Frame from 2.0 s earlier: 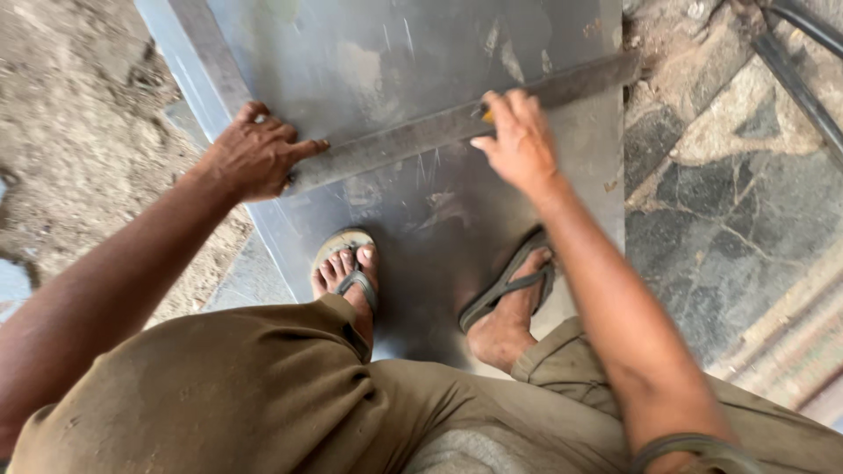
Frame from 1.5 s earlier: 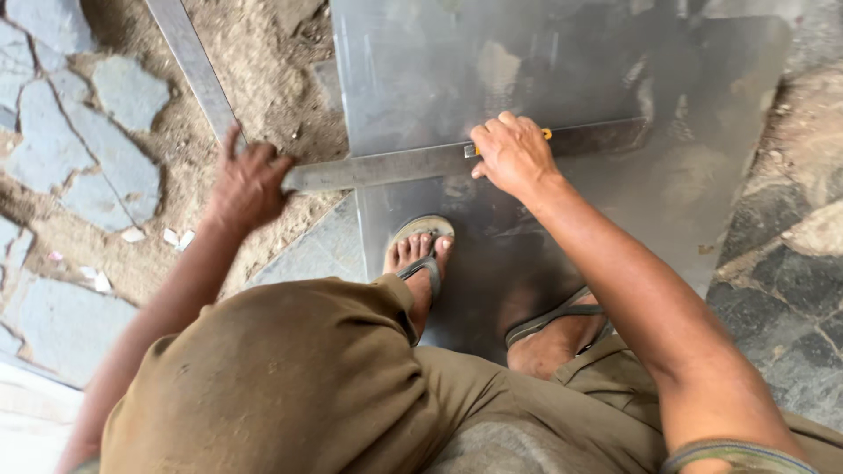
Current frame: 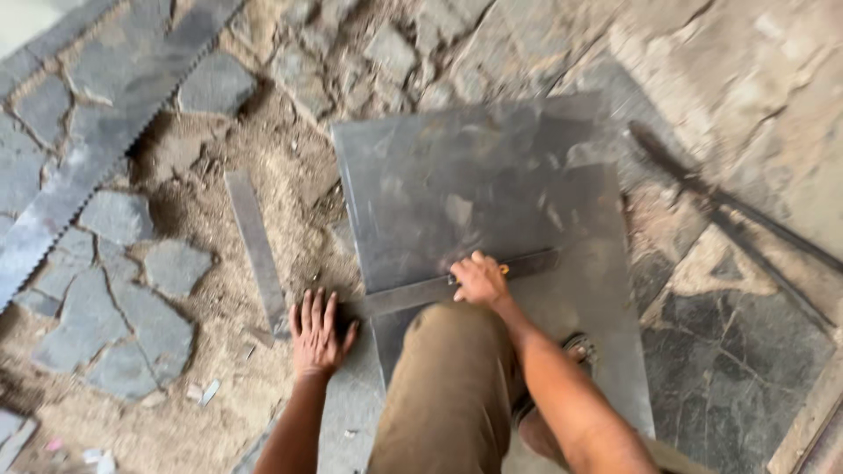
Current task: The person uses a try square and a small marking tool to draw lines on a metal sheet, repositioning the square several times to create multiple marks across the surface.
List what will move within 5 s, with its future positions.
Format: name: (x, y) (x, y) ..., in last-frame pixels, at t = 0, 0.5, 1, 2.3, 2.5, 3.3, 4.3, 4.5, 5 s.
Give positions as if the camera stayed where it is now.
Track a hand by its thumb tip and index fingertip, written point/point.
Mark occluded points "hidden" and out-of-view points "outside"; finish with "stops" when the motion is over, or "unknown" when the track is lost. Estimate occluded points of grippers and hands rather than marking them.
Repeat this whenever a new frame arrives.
steel L-shaped try square: (389, 300) (400, 309) (395, 302) (393, 325) stops
small yellow marking tool: (479, 274) (482, 286) (480, 284) (469, 309) (464, 317) (468, 319) (438, 341) (409, 363) (408, 357)
left hand: (354, 322)/(331, 291) (357, 306)/(337, 279) (349, 323)/(333, 289) (349, 348)/(341, 320) (344, 355)/(337, 326) stops
right hand: (458, 293)/(458, 274) (457, 305)/(461, 288) (458, 300)/(465, 284) (461, 326)/(461, 301) (457, 331)/(458, 306) (460, 334)/(461, 309) (435, 351)/(432, 339) (409, 372)/(409, 363) (408, 363)/(406, 353)

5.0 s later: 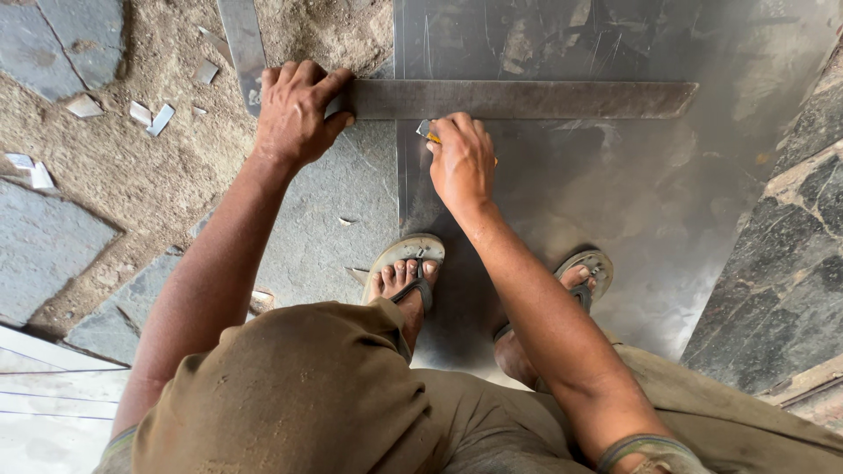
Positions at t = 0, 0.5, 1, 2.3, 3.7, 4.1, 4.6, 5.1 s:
steel L-shaped try square: (419, 99) (417, 102) (417, 98) (568, 113) stops
small yellow marking tool: (433, 134) (435, 136) (409, 204) (656, 100) hidden (516, 142) (760, 124) (620, 164)
left hand: (349, 120)/(344, 71) (348, 118)/(342, 69) (349, 118)/(344, 70) (457, 99)/(500, 88) (467, 113)/(496, 89) (463, 105)/(493, 89) (463, 118)/(495, 92) (470, 112)/(501, 89)
right hand: (432, 144)/(433, 128) (435, 142)/(433, 130) (414, 188)/(417, 176) (636, 124)/(656, 93) (513, 176)/(511, 170) (517, 152)/(517, 139) (748, 152)/(763, 117) (615, 173)/(623, 156)

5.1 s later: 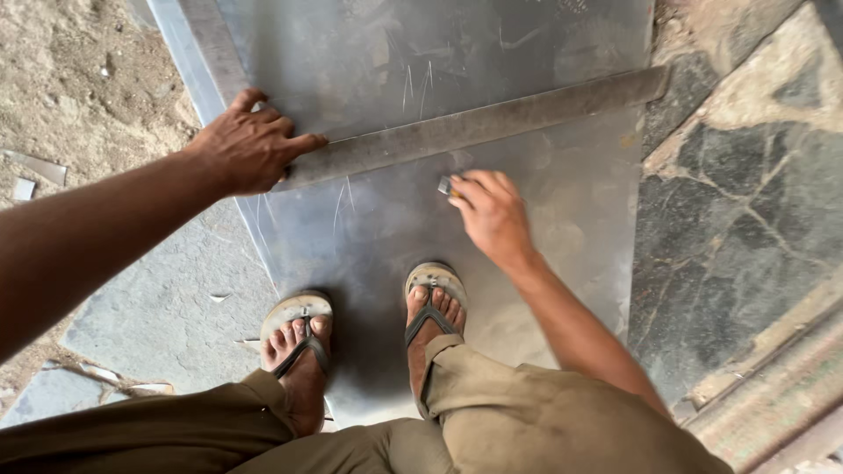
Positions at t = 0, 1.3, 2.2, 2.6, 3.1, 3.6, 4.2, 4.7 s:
small yellow marking tool: (452, 190) (427, 170) (440, 163) (446, 160) (458, 155) (458, 157) (457, 157) (458, 170)
right hand: (451, 199)/(452, 182) (429, 184)/(431, 179) (448, 214)/(449, 207) (449, 171)/(448, 157) (460, 165)/(461, 150) (460, 168)/(459, 150) (459, 164)/(459, 150) (461, 177)/(459, 161)

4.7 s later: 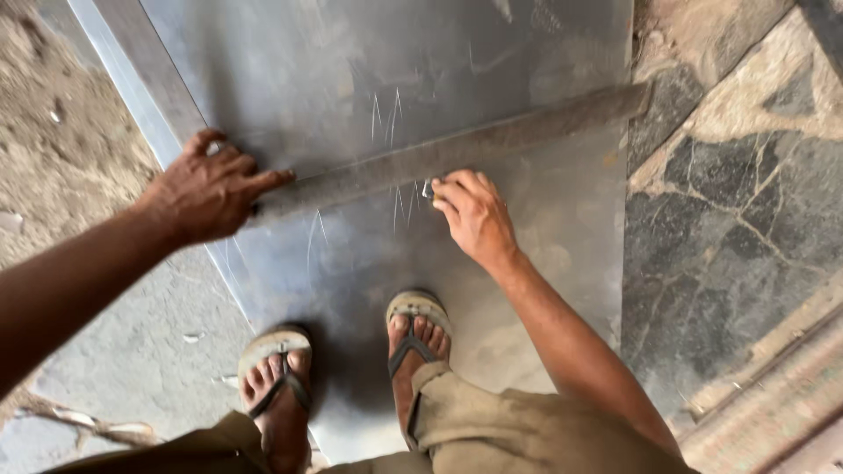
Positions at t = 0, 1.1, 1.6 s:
steel L-shaped try square: (382, 172) (372, 249) (398, 261)
small yellow marking tool: (433, 192) (471, 226) (516, 306)
left hand: (261, 206)/(295, 166) (252, 275)/(268, 248) outside
right hand: (438, 199)/(435, 183) (456, 254)/(472, 216) (474, 322)/(502, 275)

